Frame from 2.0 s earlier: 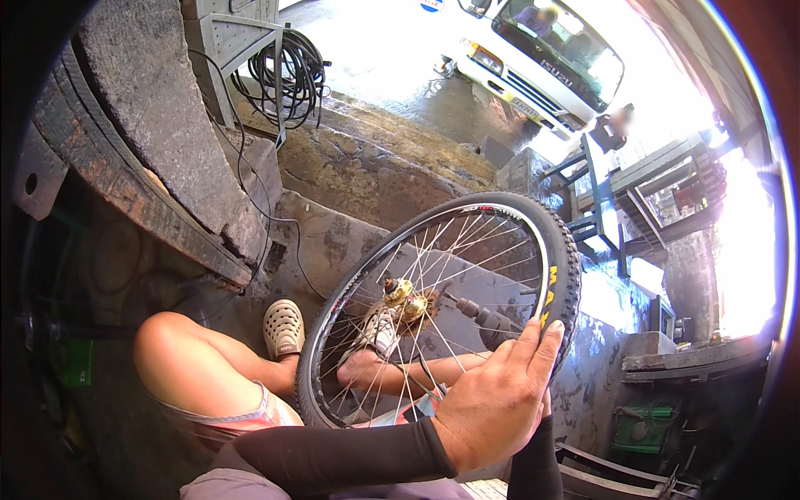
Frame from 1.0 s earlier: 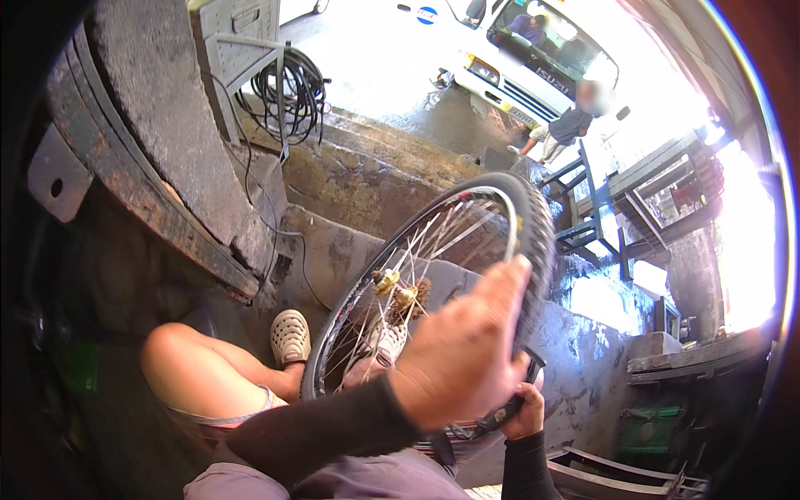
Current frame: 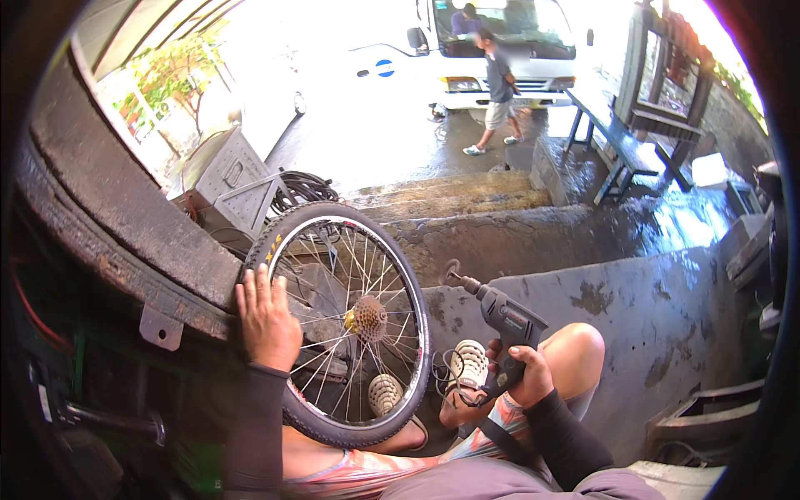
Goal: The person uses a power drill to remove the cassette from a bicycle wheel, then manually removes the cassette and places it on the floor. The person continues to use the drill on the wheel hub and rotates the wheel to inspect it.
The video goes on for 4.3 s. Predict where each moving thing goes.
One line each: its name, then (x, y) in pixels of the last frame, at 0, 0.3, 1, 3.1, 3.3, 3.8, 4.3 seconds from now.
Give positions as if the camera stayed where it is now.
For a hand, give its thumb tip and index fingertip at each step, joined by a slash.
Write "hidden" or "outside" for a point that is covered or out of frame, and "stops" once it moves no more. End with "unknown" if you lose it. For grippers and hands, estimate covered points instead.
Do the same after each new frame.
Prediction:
power drill with wire brush: (510, 320) (509, 323) (506, 328) (498, 337) stops
left hand: (285, 311)/(279, 275) (363, 304)/(363, 283) (374, 336)/(362, 293) (373, 340)/(369, 310) stops
right hand: (513, 352)/(501, 334) (511, 352)/(499, 330) (509, 359)/(499, 338) (502, 364)/(493, 347) stops

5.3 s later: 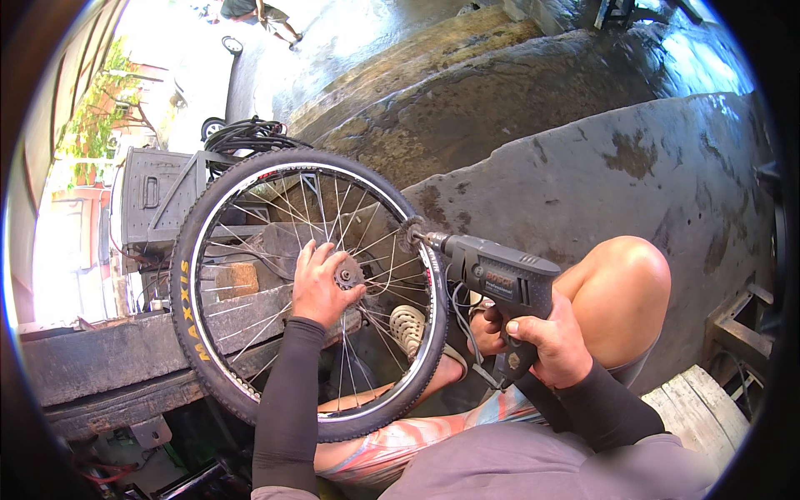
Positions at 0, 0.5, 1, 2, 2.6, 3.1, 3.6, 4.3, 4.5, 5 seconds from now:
bicycle wheel with black tire: (315, 292) (312, 293) (315, 292) (312, 294) (312, 295) (311, 298) (311, 295) (308, 299) (299, 307) (278, 375)
power drill with wire brush: (502, 276) (499, 278) (501, 280) (506, 281) (507, 280) (510, 278) (512, 276) (514, 266) (510, 264) (534, 243)
left hand: (358, 289)/(343, 256) (359, 292)/(340, 252) (338, 302)/(302, 262) (344, 297)/(312, 255) (346, 296)/(317, 257) (344, 306)/(319, 276) (348, 307)/(324, 278) (231, 371)/(195, 365) (223, 359)/(193, 355) (320, 418)/(232, 392)
right hand: (513, 326)/(501, 288) (510, 327)/(501, 290) (513, 329)/(502, 288) (514, 330)/(507, 291) (514, 329)/(505, 291) (518, 328)/(506, 292) (519, 325)/(509, 290) (526, 314)/(511, 275) (523, 311)/(508, 275) (540, 281)/(533, 263)

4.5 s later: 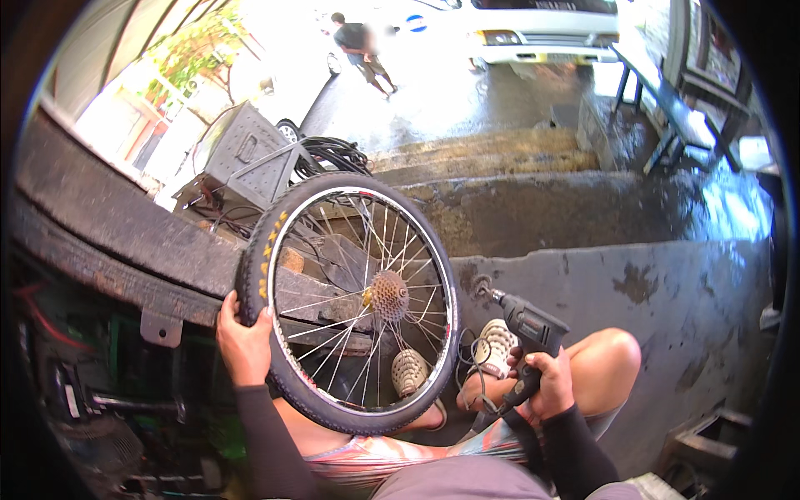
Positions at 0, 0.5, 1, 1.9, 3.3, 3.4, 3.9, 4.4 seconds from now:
bicycle wheel with black tire: (358, 302) (382, 318) (441, 348) (448, 351) stops
power drill with wire brush: (531, 325) (550, 319) (565, 318) stops
left hand: (268, 311)/(235, 295) (381, 372)/(323, 320) (521, 448)/(531, 396) (516, 455)/(538, 416) stops
right hand: (532, 360)/(526, 334) (546, 348)/(544, 335) (556, 342)/(551, 335) (565, 339)/(557, 337) stops

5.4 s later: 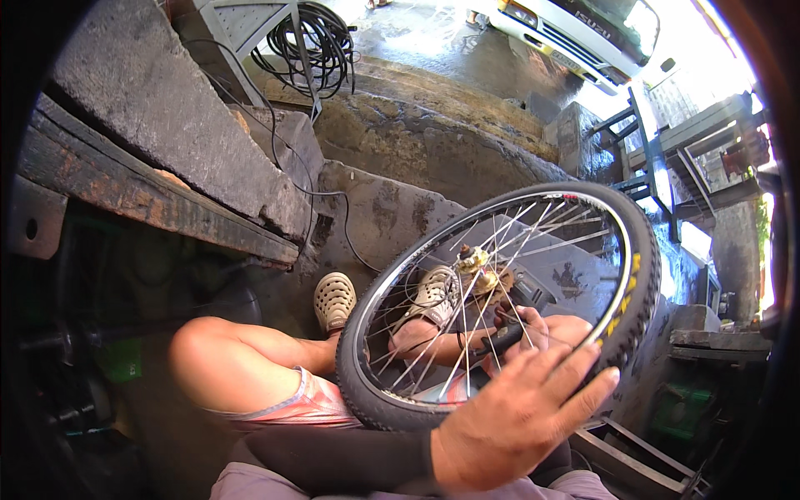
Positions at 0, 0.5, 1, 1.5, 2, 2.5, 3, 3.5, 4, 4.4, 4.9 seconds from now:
bicycle wheel with black tire: (492, 304) (458, 192) (434, 182) (397, 172) (377, 168) stops
left hand: (564, 414)/(612, 370) (406, 114)/(357, 50) (344, 105)/(310, 52) (290, 104)/(255, 60) (266, 95)/(242, 61) stops
right hand: (539, 317)/(537, 307) (510, 308)/(506, 294) stops

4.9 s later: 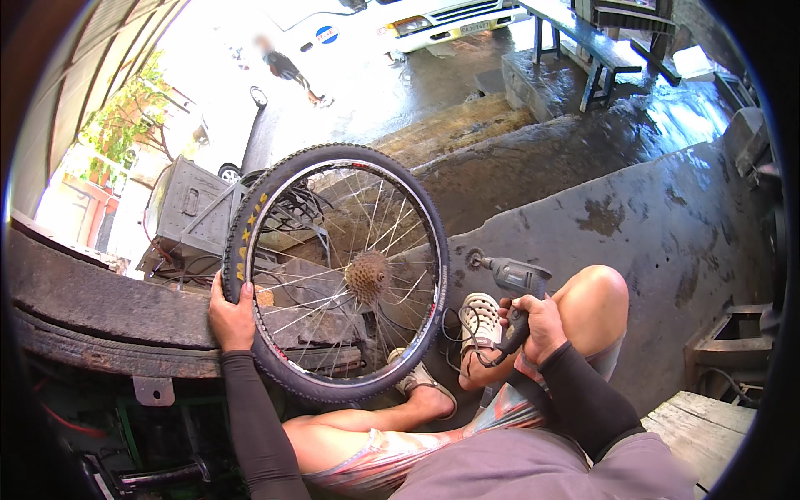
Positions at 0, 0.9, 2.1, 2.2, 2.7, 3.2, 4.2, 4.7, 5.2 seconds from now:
power drill with wire brush: (519, 279) (520, 278) (518, 280) (520, 279) (518, 278) (520, 277) (519, 283) (506, 280) (442, 290)
right hand: (518, 302)/(516, 290) (519, 302)/(515, 294) (516, 303)/(514, 293) (516, 302)/(514, 294) (517, 301)/(514, 293) (518, 302)/(514, 292) (518, 306)/(517, 296) (510, 309)/(500, 294) (449, 314)/(440, 315)

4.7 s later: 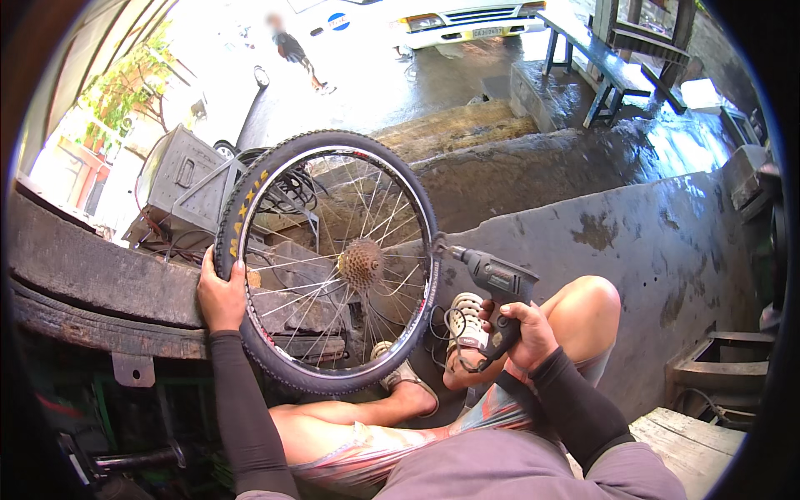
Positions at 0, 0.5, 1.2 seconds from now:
power drill with wire brush: (502, 280) (437, 285) (426, 296)
right hand: (505, 310)/(495, 294) (443, 310)/(433, 310) (438, 320)/(426, 321)

